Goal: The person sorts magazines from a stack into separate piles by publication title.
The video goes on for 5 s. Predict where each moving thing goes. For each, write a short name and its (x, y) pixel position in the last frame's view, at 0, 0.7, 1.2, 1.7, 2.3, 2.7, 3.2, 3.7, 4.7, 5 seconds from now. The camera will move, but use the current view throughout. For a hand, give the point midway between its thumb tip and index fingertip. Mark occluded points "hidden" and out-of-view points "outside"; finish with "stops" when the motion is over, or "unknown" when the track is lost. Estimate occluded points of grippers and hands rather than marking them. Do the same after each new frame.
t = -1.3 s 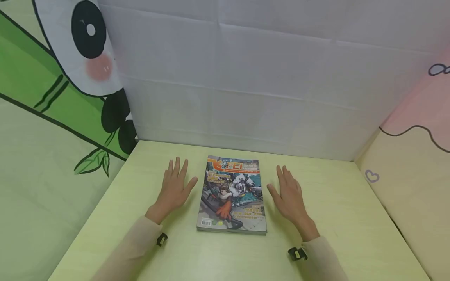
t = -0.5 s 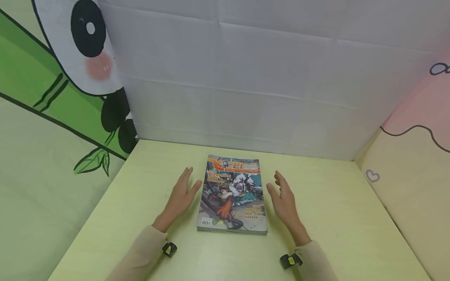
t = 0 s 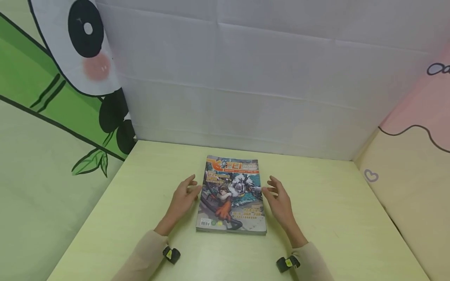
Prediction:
orange-titled fantasy magazine: (231, 193) (232, 192) (232, 193) (234, 193) (234, 192) (234, 193) (238, 192) (251, 190) (281, 189) (291, 190)
left hand: (192, 179) (197, 189) (198, 189) (200, 191) (201, 190) (201, 191) (205, 190) (216, 190) (245, 187) (255, 189)
right hand: (260, 182) (254, 191) (252, 194) (254, 195) (254, 193) (254, 192) (259, 191) (272, 189) (304, 188) (314, 189)

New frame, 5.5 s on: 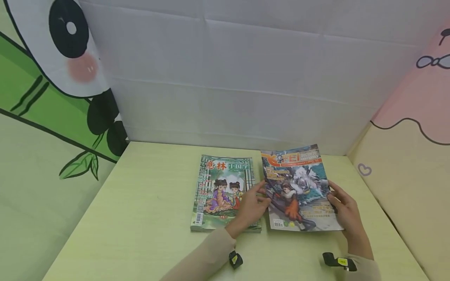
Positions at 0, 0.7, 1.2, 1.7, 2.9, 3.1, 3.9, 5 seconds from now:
orange-titled fantasy magazine: (297, 187) (303, 192) (301, 196) stops
left hand: (261, 189) (269, 195) (273, 199) (274, 201) (274, 203) (273, 201) (241, 190) (196, 176)
right hand: (320, 187) (326, 192) (322, 194) (322, 195) (324, 198) (324, 197) (308, 188) (270, 181)

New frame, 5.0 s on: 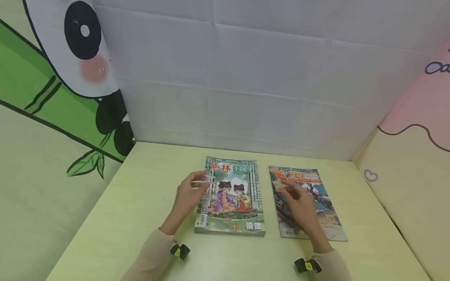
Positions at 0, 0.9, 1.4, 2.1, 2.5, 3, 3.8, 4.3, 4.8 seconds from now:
green magazine with two girls: (231, 194) (231, 194) (231, 193) (235, 194) (235, 194) (235, 193) (235, 194) (230, 188) (214, 186)
left hand: (201, 178) (196, 187) (197, 188) (201, 189) (201, 190) (200, 191) (200, 191) (195, 187) (179, 182)
right hand: (274, 185) (255, 194) (252, 197) (256, 197) (257, 194) (257, 194) (256, 194) (252, 189) (235, 187)

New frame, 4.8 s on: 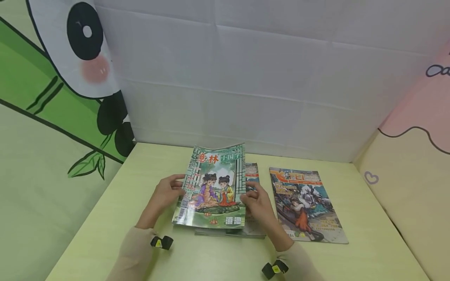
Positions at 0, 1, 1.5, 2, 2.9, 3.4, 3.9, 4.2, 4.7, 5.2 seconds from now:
green magazine with two girls: (214, 187) (174, 188) (163, 191) stops
left hand: (180, 184) (139, 183) (128, 187) unknown
right hand: (236, 188) (195, 188) (184, 190) (183, 193) (181, 198) (181, 199) (181, 199) (190, 189) (218, 181) (243, 183)

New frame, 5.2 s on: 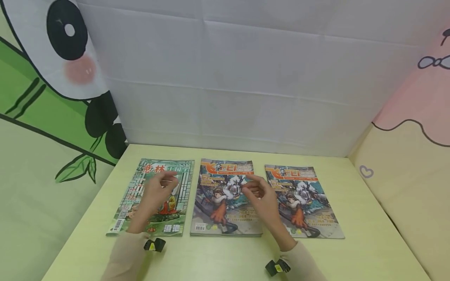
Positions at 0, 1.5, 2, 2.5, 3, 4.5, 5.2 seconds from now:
orange-titled fantasy magazine: (226, 196) (226, 196) (226, 195) (226, 196) (226, 195) (229, 195) (235, 192)
left hand: (172, 176) (190, 193) (191, 194) (191, 194) (191, 194) (194, 193) (200, 192)
right hand: (237, 182) (248, 193) (247, 197) (248, 197) (247, 197) (251, 192) (258, 188)

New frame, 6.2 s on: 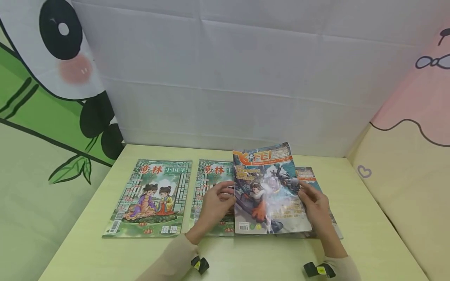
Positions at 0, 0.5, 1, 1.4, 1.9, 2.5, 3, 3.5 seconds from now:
orange-titled fantasy magazine: (267, 189) (281, 191) (293, 193) (301, 196) (306, 198) (303, 199) stops
left hand: (229, 190) (243, 193) (255, 196) (264, 197) (272, 200) (270, 201) (272, 202) (274, 202)
right hand: (291, 185) (305, 187) (317, 191) (322, 192) (327, 194) (323, 196) stops

